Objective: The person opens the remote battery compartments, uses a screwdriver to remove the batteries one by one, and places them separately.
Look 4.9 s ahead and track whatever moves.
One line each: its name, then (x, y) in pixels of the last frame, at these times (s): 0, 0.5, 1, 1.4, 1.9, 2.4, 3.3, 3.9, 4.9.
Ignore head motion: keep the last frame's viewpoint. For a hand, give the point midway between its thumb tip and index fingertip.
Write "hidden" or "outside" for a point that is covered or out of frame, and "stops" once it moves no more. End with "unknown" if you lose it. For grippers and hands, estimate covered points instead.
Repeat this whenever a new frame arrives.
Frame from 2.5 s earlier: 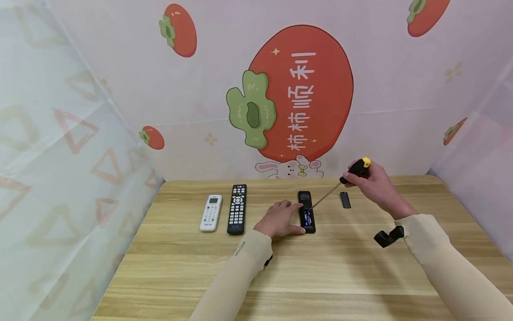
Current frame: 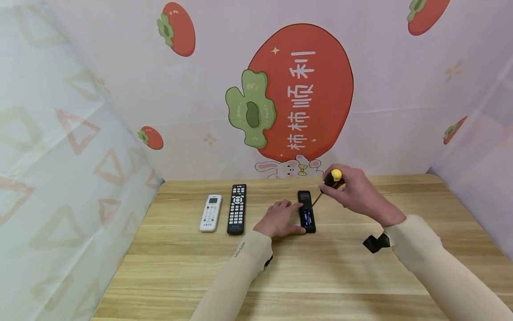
right hand: (320, 187) (320, 182) (317, 195) (318, 196) (320, 193) (329, 185) stops

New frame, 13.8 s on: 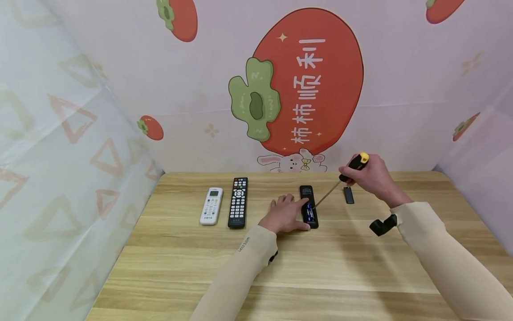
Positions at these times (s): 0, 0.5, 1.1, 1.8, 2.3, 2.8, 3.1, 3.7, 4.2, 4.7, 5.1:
screwdriver with black and yellow handle: (341, 180) (343, 181) (347, 178) (354, 184) (357, 190) (363, 198) (368, 202) (377, 207) (380, 208) (380, 213) (378, 215)
right hand: (340, 172) (342, 172) (347, 167) (352, 171) (355, 176) (358, 182) (360, 187) (367, 192) (372, 194) (371, 195) (370, 198)

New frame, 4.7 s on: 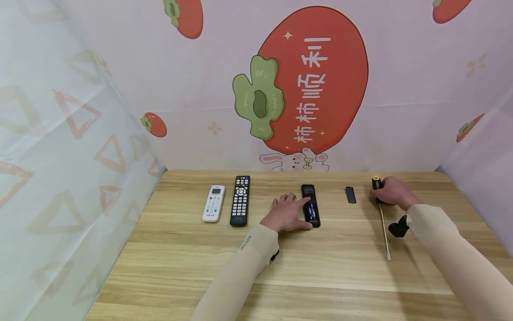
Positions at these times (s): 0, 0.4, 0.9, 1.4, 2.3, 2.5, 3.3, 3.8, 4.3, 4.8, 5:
right hand: (374, 195) (372, 198) (371, 200) (373, 201) (347, 203) (337, 201) (328, 195) (328, 198) (321, 200) stops

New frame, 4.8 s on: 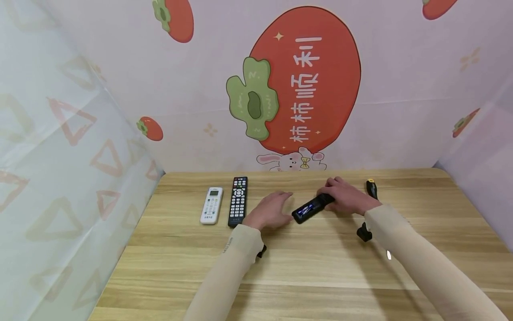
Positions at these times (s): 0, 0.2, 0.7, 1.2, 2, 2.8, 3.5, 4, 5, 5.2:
screwdriver with black and yellow handle: (378, 215) (378, 215) (378, 215) (378, 215) (378, 215) (378, 215) (378, 215) (379, 214) (373, 210) (369, 206)
black remote with open battery compartment: (313, 207) (313, 205) (311, 196) (312, 193) (312, 206) (309, 212) stops
small blue and black battery: (305, 211) (303, 206) (301, 193) (299, 182) stops
left hand: (290, 206) (286, 203) (282, 200) (281, 199) (279, 196) (290, 209) (292, 221) stops
right hand: (317, 202) (319, 202) (319, 198) (324, 196) (319, 207) (316, 211) (347, 182) (371, 192) (368, 192) (365, 185)

